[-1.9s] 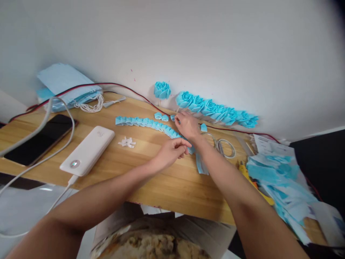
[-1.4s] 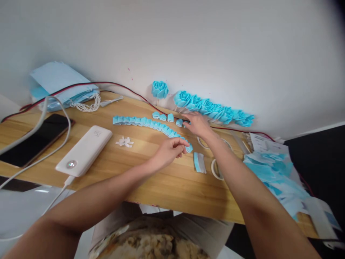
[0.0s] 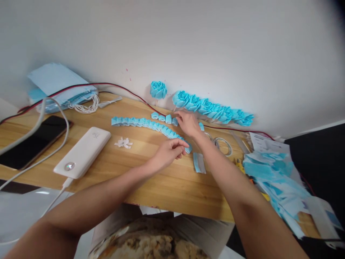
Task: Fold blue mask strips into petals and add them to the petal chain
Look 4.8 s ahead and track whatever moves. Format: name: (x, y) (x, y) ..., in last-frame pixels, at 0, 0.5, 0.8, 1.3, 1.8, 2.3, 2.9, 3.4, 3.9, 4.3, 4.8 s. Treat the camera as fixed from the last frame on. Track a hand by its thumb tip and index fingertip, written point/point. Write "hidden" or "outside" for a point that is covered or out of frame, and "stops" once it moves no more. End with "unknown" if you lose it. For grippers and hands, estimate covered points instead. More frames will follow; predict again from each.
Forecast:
folded blue petal: (175, 122) (168, 119) (169, 119) (171, 120) stops
folded blue petal: hidden hidden hidden (186, 125) (186, 125) (186, 125) (185, 125) (181, 124) (180, 127) (180, 119) (179, 121)
right hand: (178, 117)/(173, 115) (165, 119)/(163, 120) (162, 116)/(161, 118) (155, 115)/(152, 112) (174, 116)/(164, 115) (192, 119)/(184, 115) (186, 129)/(186, 123) (191, 122)/(187, 121) (183, 128)/(181, 130) (182, 120)/(180, 122) (197, 121)/(193, 121)

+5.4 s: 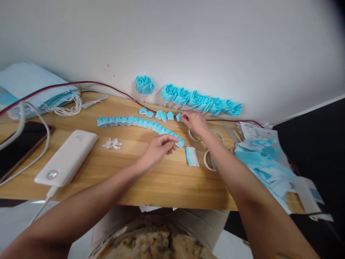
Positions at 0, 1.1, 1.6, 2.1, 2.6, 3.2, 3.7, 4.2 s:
folded blue petal: hidden (191, 120) (190, 121) (184, 117) hidden hidden hidden (185, 118)
left hand: (173, 143)/(177, 143) (173, 143)/(177, 143) (174, 143)/(178, 143) (174, 143)/(177, 143) (174, 144)/(178, 144) (172, 142)/(178, 142) (156, 112)/(161, 111) (187, 153)/(188, 156)
right hand: (182, 118)/(180, 120) (193, 116)/(192, 117) (189, 118)/(189, 118) (185, 112)/(184, 113) (181, 115)/(176, 112) (164, 115)/(162, 116) (166, 115)/(163, 114) (246, 152)/(236, 145)

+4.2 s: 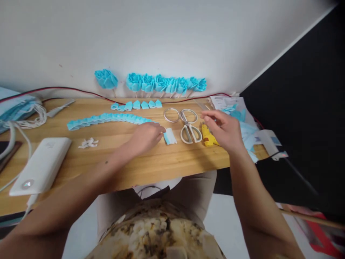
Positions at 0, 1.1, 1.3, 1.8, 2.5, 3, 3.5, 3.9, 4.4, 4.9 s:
white power bank: (42, 165) (42, 165) (42, 165) (42, 165) (42, 165) (42, 165) (42, 165) (44, 163) (87, 155) (87, 156)
left hand: (161, 133)/(164, 136) (160, 145)/(160, 150) (160, 150)/(160, 156) (161, 151)/(161, 157) (159, 153)/(160, 157) (95, 143)/(100, 140) (82, 160)/(85, 149) (58, 166)/(44, 151) (93, 166)/(92, 153) (98, 161)/(98, 149)
right hand: (205, 117)/(198, 114) (179, 129)/(174, 128) (172, 120)/(170, 121) (171, 118)/(170, 119) (166, 117)/(162, 117) (165, 119)/(161, 118) stops

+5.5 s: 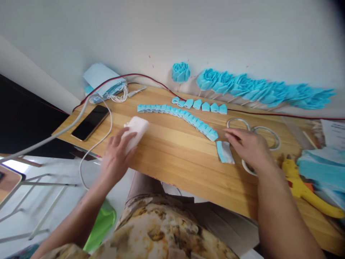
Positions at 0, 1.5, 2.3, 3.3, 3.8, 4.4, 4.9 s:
white power bank: (130, 136) (114, 130) (113, 130) (113, 130) (113, 131) (119, 132) (118, 132)
small pile of white scraps: (148, 130) (148, 130) (148, 130) (150, 130) (150, 131) (152, 132) (155, 133)
left hand: (133, 145)/(135, 133) (139, 136)/(135, 121) (140, 124)/(143, 113) (134, 115)/(138, 107) (127, 124)/(128, 115) (123, 139)/(117, 121) (154, 136)/(156, 120)
right hand: (227, 135)/(221, 131) (227, 135)/(221, 131) (225, 136)/(218, 133) (155, 127)/(155, 124) (159, 124)/(153, 126) (158, 125)/(153, 123) (174, 133)/(160, 122)

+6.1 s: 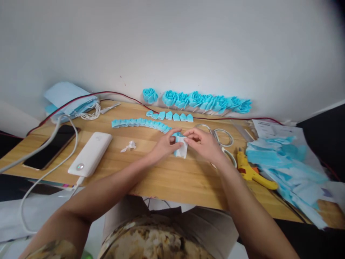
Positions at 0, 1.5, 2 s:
flat blue and white mask piece: (181, 147) (180, 157) (180, 157)
left hand: (184, 143)/(182, 130) (153, 101)/(141, 92) (153, 95)/(148, 89)

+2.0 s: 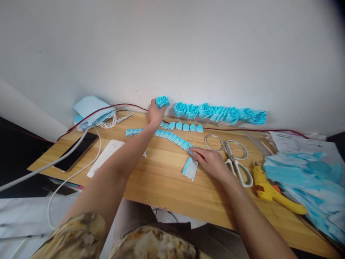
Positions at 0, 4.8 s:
right hand: (194, 153)/(189, 151) (265, 224)/(252, 217)

